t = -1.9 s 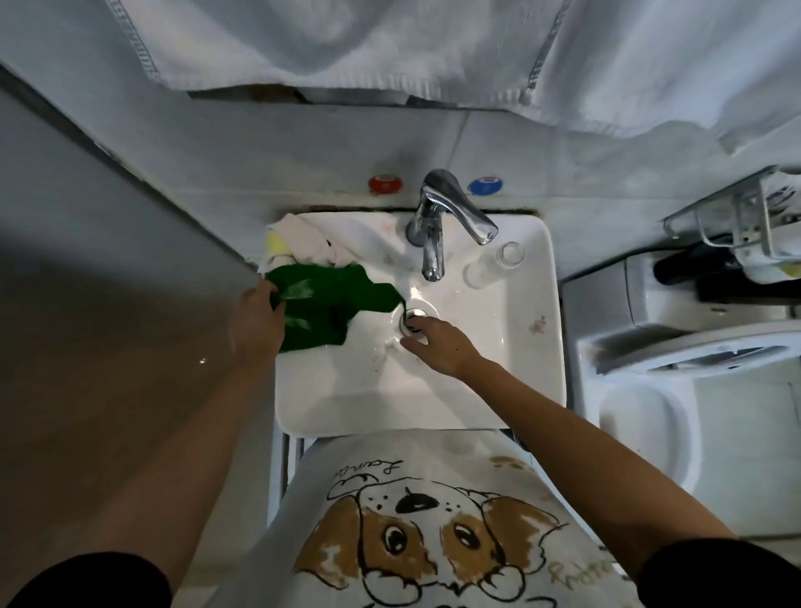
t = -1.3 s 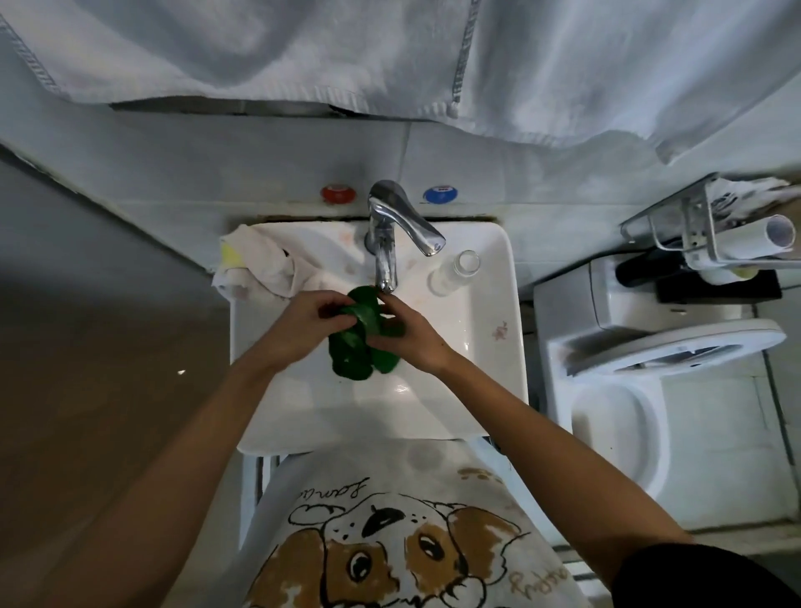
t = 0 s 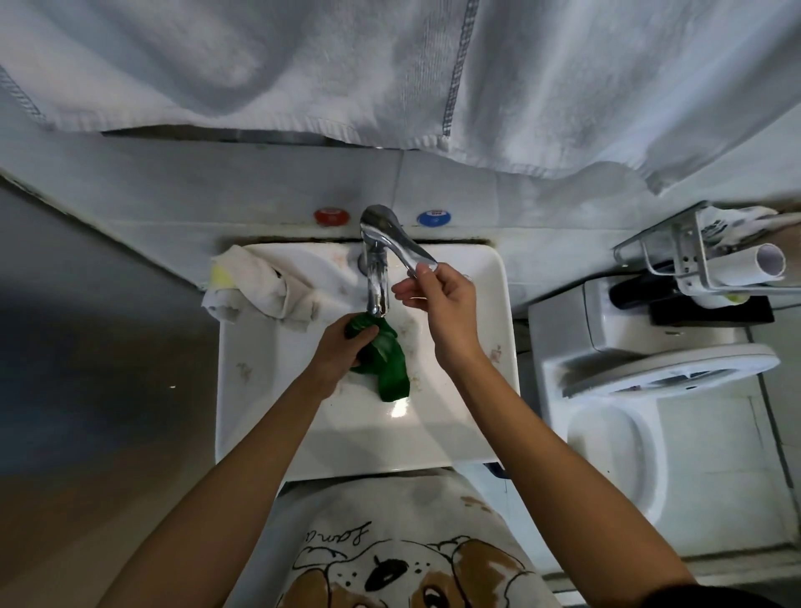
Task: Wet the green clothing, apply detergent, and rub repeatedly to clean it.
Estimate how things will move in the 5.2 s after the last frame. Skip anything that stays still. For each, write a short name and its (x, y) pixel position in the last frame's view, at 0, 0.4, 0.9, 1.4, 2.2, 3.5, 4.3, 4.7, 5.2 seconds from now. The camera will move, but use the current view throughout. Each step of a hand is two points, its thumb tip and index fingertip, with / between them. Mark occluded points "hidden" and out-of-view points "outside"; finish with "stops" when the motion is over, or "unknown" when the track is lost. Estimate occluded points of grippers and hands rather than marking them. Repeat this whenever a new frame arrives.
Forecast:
small clear detergent bottle: (448, 295) (448, 295) (448, 295) (448, 295) (446, 321) (412, 344) (415, 349) (412, 343) (455, 301)
left hand: (376, 326)/(374, 318) (378, 318)/(372, 312) (382, 325)/(379, 316) (381, 329)/(378, 317) (369, 340)/(370, 322) (370, 342)/(377, 316) (377, 348)/(377, 315) (374, 345)/(376, 313) (371, 352)/(370, 319)
right hand: (421, 267)/(408, 273) (417, 255)/(404, 259) (425, 266)/(414, 277) (439, 309)/(479, 291) (429, 325)/(439, 308) (387, 356)/(390, 313) (391, 360)/(389, 313) (392, 358)/(394, 316) (437, 309)/(453, 292)

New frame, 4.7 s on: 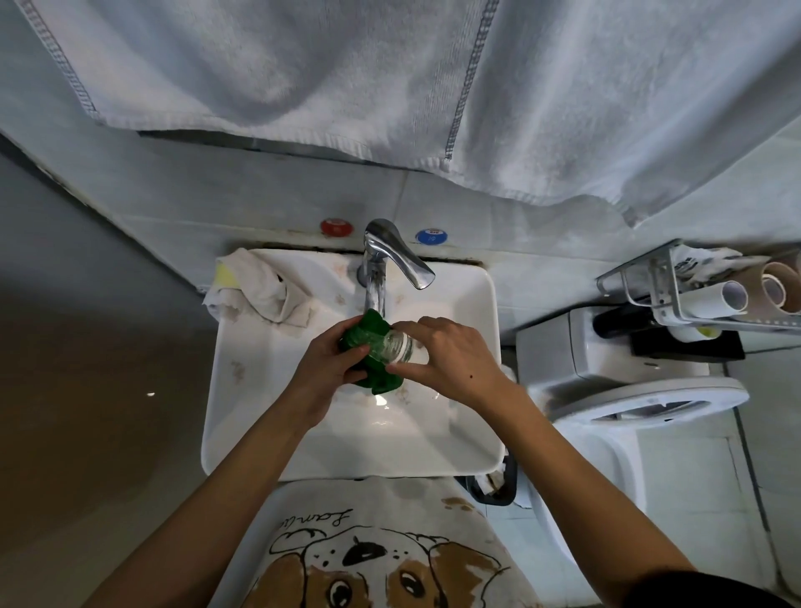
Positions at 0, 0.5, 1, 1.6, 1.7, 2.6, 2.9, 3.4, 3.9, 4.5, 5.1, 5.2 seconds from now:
green garment: (372, 351) (373, 353) (380, 350) (386, 353) (384, 358) (331, 389) (355, 367) (371, 355) (370, 374) (373, 355) (373, 361) (357, 366)
small clear detergent bottle: (404, 349) (447, 315) stops
left hand: (369, 347)/(373, 317) (365, 354)/(367, 323) (371, 351)/(372, 324) (385, 349)/(381, 332) (377, 350)/(371, 331) (328, 366)/(323, 343) (341, 374)/(338, 360) (370, 338)/(368, 351) (363, 324)/(371, 343) (368, 323)/(376, 343) (363, 316)/(375, 337) (348, 301)/(362, 324)
right hand: (385, 360)/(390, 322) (430, 321)/(446, 305) (440, 312)/(458, 292) (392, 375)/(398, 363) (390, 374)/(405, 374) (362, 369)/(373, 354) (367, 364)/(370, 365) (386, 320)/(380, 349) (377, 331)/(373, 351) (378, 324)/(376, 339) (378, 311)/(374, 329) (364, 325)/(356, 346)

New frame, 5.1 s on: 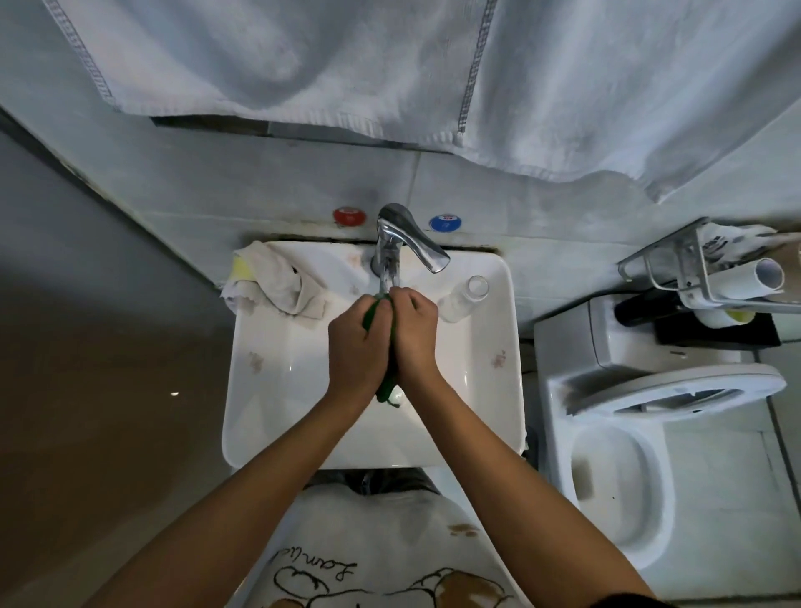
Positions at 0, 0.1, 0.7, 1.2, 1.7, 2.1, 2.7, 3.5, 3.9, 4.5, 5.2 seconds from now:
green garment: (388, 346) (373, 351) (365, 352) (374, 331) (380, 337) (384, 339) (377, 329) (376, 342) (391, 311) (386, 393) (386, 372)
left hand: (378, 300)/(390, 321) (362, 286)/(376, 308) (357, 285)/(366, 305) (357, 299)/(349, 296) (349, 343)/(344, 347) (349, 338)/(347, 330) (368, 291)/(368, 314) (369, 288)/(370, 310) (386, 292)/(392, 323) (380, 288)/(385, 319) (374, 269)/(378, 299)
right hand: (393, 296)/(388, 314) (378, 310)/(371, 330) (371, 310)/(369, 326) (389, 321)/(408, 321) (427, 352)/(435, 349) (423, 342)/(415, 329) (386, 312)/(394, 311) (388, 301)/(385, 316) (393, 283)/(390, 299) (392, 285)/(386, 303) (393, 292)/(391, 311)

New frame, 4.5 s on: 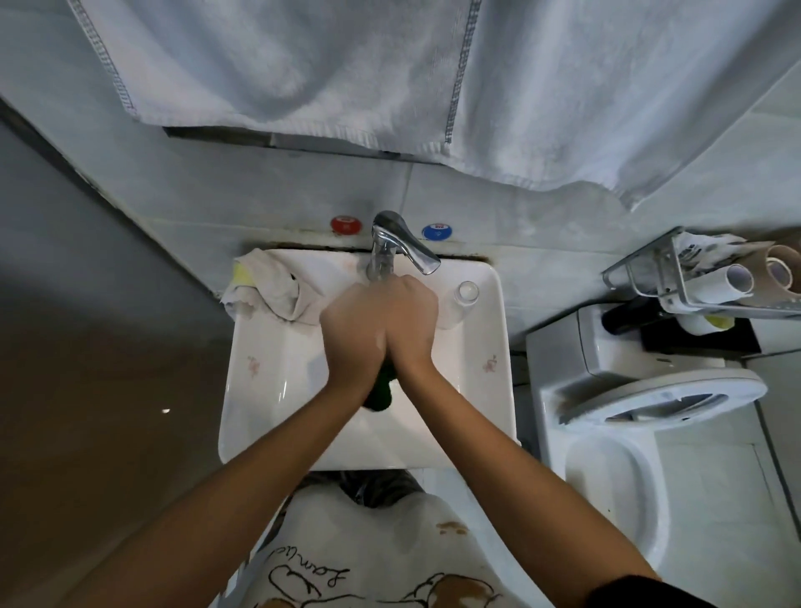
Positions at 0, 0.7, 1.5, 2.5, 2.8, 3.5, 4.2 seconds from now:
green garment: (380, 386) (380, 366) (363, 326) (367, 326) (375, 324) (362, 329) (357, 315)
left hand: (374, 286)/(379, 314) (370, 269)/(373, 295) (360, 250)/(360, 275) (345, 342)/(342, 331) (355, 339)/(357, 322) (314, 337)/(325, 329) (347, 255)/(354, 288)
right hand: (386, 285)/(380, 300) (387, 291)/(385, 307) (369, 281)/(368, 299) (373, 325)/(406, 337) (381, 315)/(390, 317) (374, 333)/(383, 325) (362, 280)/(356, 296)

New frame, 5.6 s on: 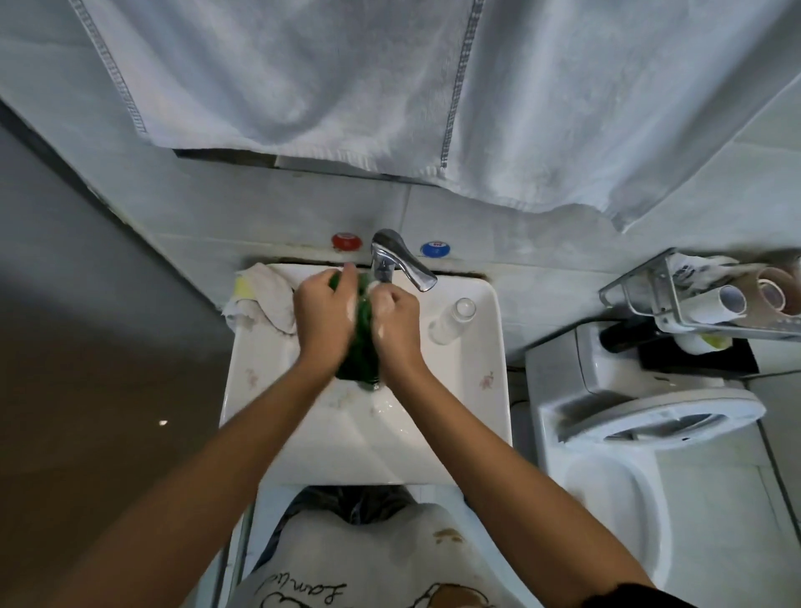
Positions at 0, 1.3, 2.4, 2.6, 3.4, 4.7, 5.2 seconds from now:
green garment: (360, 332) (365, 328) (367, 300) (368, 312) (357, 303) (382, 301) (377, 294)
left hand: (350, 267)/(354, 301) (333, 314)/(336, 294) (344, 282)/(347, 276) (341, 292)/(346, 282) (351, 262)/(347, 277) (367, 271)/(375, 294) (362, 264)/(370, 292)
right hand: (375, 296)/(368, 308) (391, 317)/(399, 338) (384, 298)/(384, 297) (387, 299)/(379, 291) (362, 273)/(361, 292) (379, 272)/(368, 288) (379, 264)/(367, 286)

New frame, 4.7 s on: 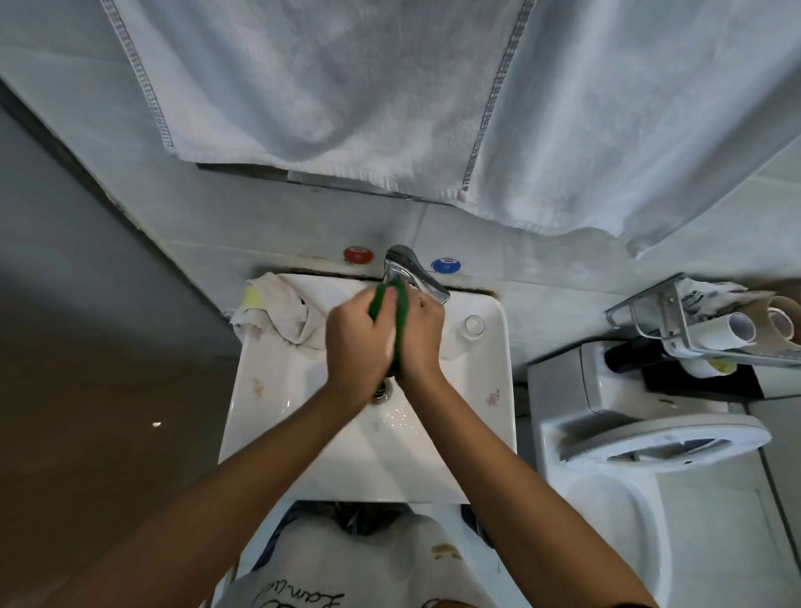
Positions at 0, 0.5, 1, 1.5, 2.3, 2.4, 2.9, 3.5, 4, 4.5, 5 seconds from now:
green garment: (397, 320) (393, 312) (376, 322) (380, 315) (374, 320) (366, 325) (374, 317) (366, 323) (366, 342) (371, 342) (368, 336)
left hand: (384, 289)/(391, 313) (379, 282)/(387, 311) (363, 266)/(375, 296) (368, 261)/(376, 289) (360, 272)/(370, 300) (354, 274)/(361, 306) (357, 280)/(367, 312) (355, 260)/(349, 287) (346, 332)/(328, 322) (324, 361)/(315, 334) (314, 344)/(315, 323)
right hand: (394, 289)/(384, 306) (395, 282)/(383, 304) (384, 288)/(384, 313) (389, 294)/(379, 317) (378, 293)/(372, 317) (373, 307)/(375, 334) (385, 285)/(377, 308) (382, 288)/(379, 317) (397, 362)/(407, 338) (417, 351)/(440, 334) (428, 333)/(439, 329)

